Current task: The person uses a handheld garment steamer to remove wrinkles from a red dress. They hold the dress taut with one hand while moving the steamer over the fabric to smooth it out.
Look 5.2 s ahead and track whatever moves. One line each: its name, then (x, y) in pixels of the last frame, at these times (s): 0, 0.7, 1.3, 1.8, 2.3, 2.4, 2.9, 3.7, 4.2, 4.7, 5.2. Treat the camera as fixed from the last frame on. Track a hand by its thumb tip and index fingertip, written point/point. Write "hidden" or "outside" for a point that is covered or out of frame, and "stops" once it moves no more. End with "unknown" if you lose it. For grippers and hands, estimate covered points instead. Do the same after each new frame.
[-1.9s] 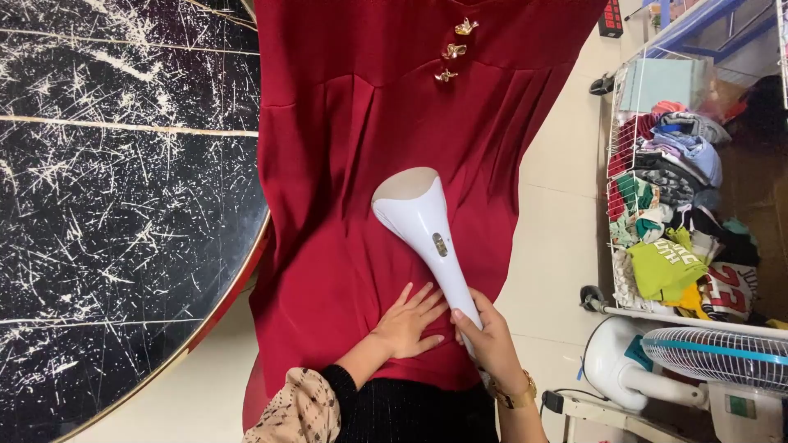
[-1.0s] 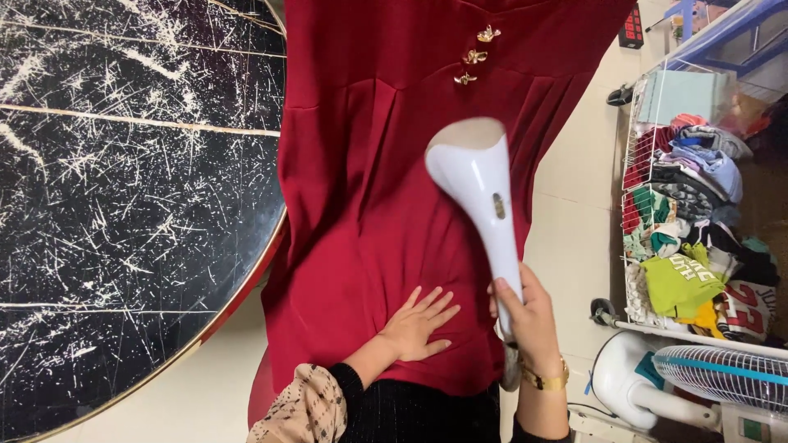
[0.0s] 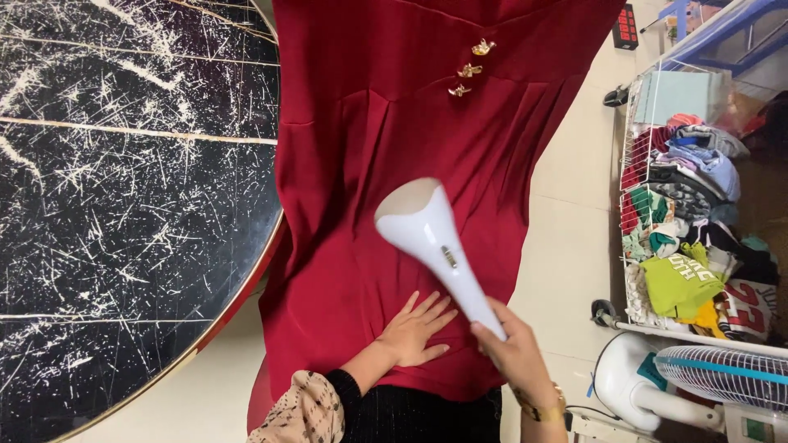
white handheld garment steamer: (437, 249) (559, 163) (548, 196) (585, 146) (520, 223) (526, 221) (589, 147) (513, 238) (501, 237) stops
red dress with gold ornaments: (410, 176) (405, 173) (407, 176) (408, 174) (407, 175) (409, 175) (406, 173) (419, 175) (444, 149) (504, 211) (516, 202)
left hand: (448, 348)/(456, 310) (447, 346)/(455, 309) (449, 346)/(457, 310) (448, 346)/(456, 310) (448, 346)/(456, 310) (449, 346)/(456, 310) (448, 346)/(456, 309) (277, 41)/(255, 5) (457, 131)/(458, 104) (647, 280)/(701, 235) (663, 275)/(678, 325)
right hand: (474, 326)/(473, 299) (557, 241)/(549, 233) (547, 263)/(542, 262) (577, 226)/(567, 226) (528, 282)/(521, 285) (531, 281)/(524, 281) (581, 223)/(570, 224) (520, 300)/(511, 302) (509, 303)/(502, 303) (515, 323)/(510, 330) (515, 318)/(514, 324)

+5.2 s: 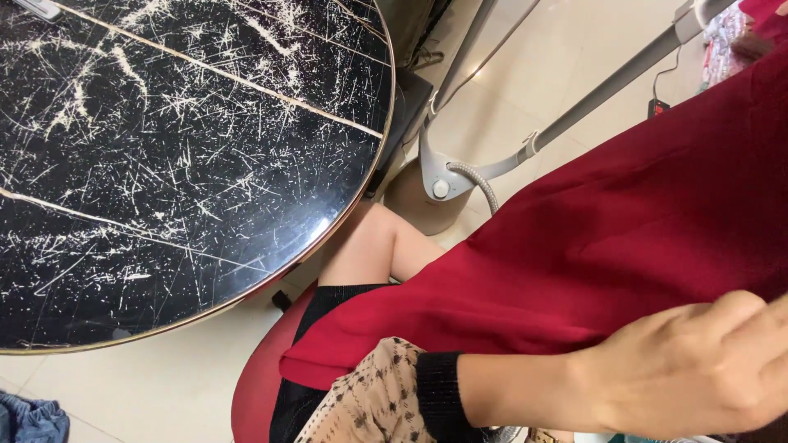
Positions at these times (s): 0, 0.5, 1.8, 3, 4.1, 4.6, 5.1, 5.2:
white handheld garment steamer: (534, 275) (533, 276) (486, 236) (488, 260) (482, 269) stops
red dress with gold ornaments: (597, 240) (505, 183) (471, 183) (472, 182) (482, 188) stops
left hand: (743, 330)/(746, 378) (456, 104)/(515, 31) (361, 111)/(371, 108) (364, 116)/(360, 103) (397, 113)/(404, 114) (412, 134)/(411, 128) (427, 186)/(422, 177) (437, 173)/(426, 173)
right hand: (530, 354)/(528, 359) (529, 338)/(521, 338) (491, 308)/(491, 290) (493, 324)/(492, 312) (490, 335)/(487, 324) (487, 337)/(486, 323) stops

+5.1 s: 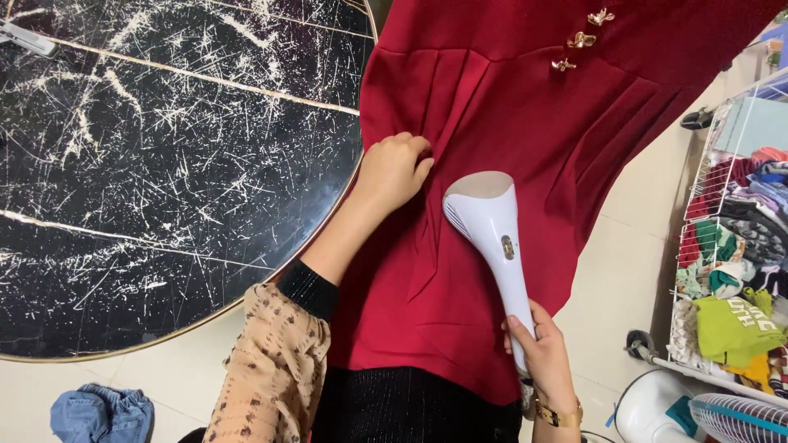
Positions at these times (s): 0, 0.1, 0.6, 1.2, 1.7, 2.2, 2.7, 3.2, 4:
white handheld garment steamer: (496, 246) (498, 246) (496, 246) (496, 246) (502, 245) (549, 204) (508, 208) (553, 208) (457, 226)
left hand: (429, 161)/(424, 151) (436, 146)/(424, 148) (458, 133)/(438, 130) (406, 30)/(408, 27) (395, 67)/(381, 65) (379, 86)/(349, 112) (361, 75)/(369, 93) (362, 95)/(364, 100) (363, 89)/(375, 106)
right hand: (510, 316)/(508, 304) (512, 317)/(509, 303) (510, 321)/(511, 300) (511, 320)/(511, 300) (516, 320)/(516, 299) (550, 284)/(544, 288) (518, 285)/(519, 266) (548, 297)/(546, 283) (477, 303)/(482, 280)

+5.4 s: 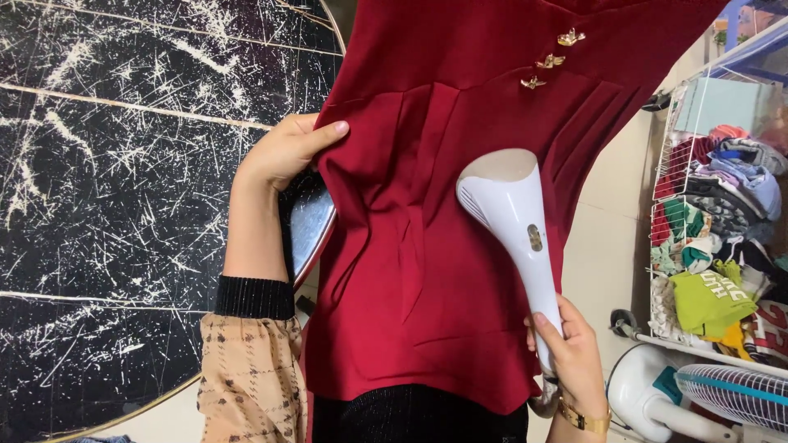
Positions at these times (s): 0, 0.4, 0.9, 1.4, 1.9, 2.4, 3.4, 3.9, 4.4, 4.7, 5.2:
white handheld garment steamer: (521, 234) (519, 197) (506, 238) (533, 201) (490, 224) (514, 222) (490, 234) (546, 189) (495, 228) (497, 235) (529, 192)
left hand: (347, 128)/(356, 137) (343, 130)/(350, 141) (344, 130)/(354, 140) (348, 114)/(360, 97) (339, 98)/(348, 93) (338, 99)/(344, 97) (337, 101)/(343, 98) (336, 101)/(342, 97) stops
right hand: (535, 313)/(529, 304) (529, 278)/(527, 259) (523, 308)/(517, 298) (541, 281)/(536, 270) (510, 298)/(508, 281) (529, 296)/(526, 285) (512, 306)/(508, 291) (550, 274)/(546, 264) (515, 300)/(512, 285) (519, 306)/(515, 290) (539, 276)/(534, 261)

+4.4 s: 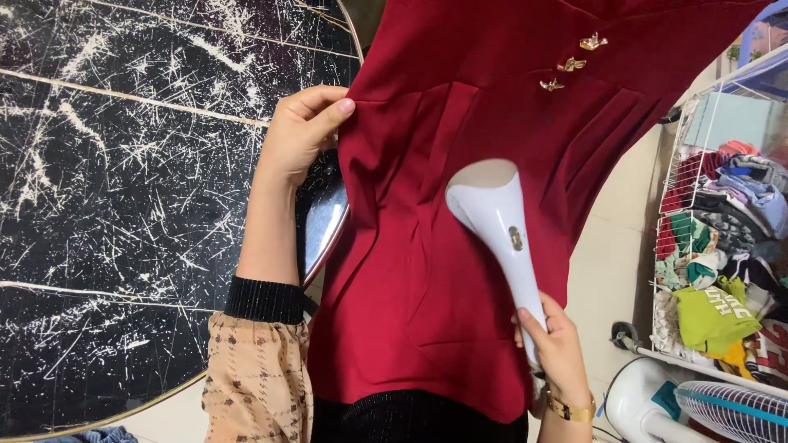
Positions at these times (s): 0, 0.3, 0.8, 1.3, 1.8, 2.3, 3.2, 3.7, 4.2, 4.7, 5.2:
white handheld garment steamer: (504, 236) (506, 244) (542, 202) (487, 209) (525, 228) (454, 179) (441, 251) (471, 178) (439, 239) (462, 253) (449, 256)
left hand: (352, 103)/(358, 99) (351, 105)/(358, 100) (349, 100)/(356, 100) (339, 92)/(345, 93) (357, 109)/(353, 104) stops
right hand: (521, 310)/(518, 295) (525, 316)/(522, 299) (548, 287)/(544, 272) (507, 296)/(512, 268) (538, 317)/(538, 294) (475, 276)/(482, 244) (474, 328)/(479, 299) (488, 276)/(502, 244) (469, 312)/(476, 286) (494, 334)/(499, 305) (480, 333)/(484, 305)

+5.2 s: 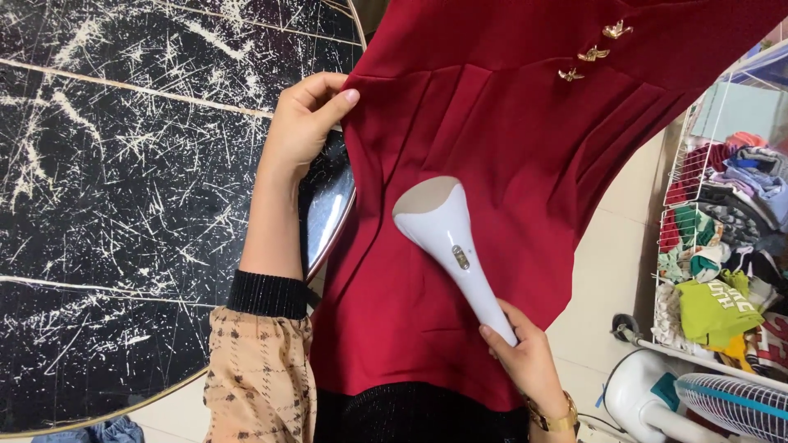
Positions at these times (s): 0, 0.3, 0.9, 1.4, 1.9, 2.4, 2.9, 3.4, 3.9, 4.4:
white handheld garment steamer: (451, 251) (453, 253) (447, 254) (447, 254) (447, 254) (447, 254) (447, 255) (452, 251) (577, 222) (544, 243)
right hand: (482, 329)/(487, 300) (485, 329)/(489, 301) (480, 329)/(483, 302) (479, 329)/(482, 301) (478, 329)/(480, 302) (480, 329)/(482, 302) (479, 329)/(481, 303) (484, 327)/(486, 302) (570, 307)/(568, 298) (548, 313)/(551, 299)

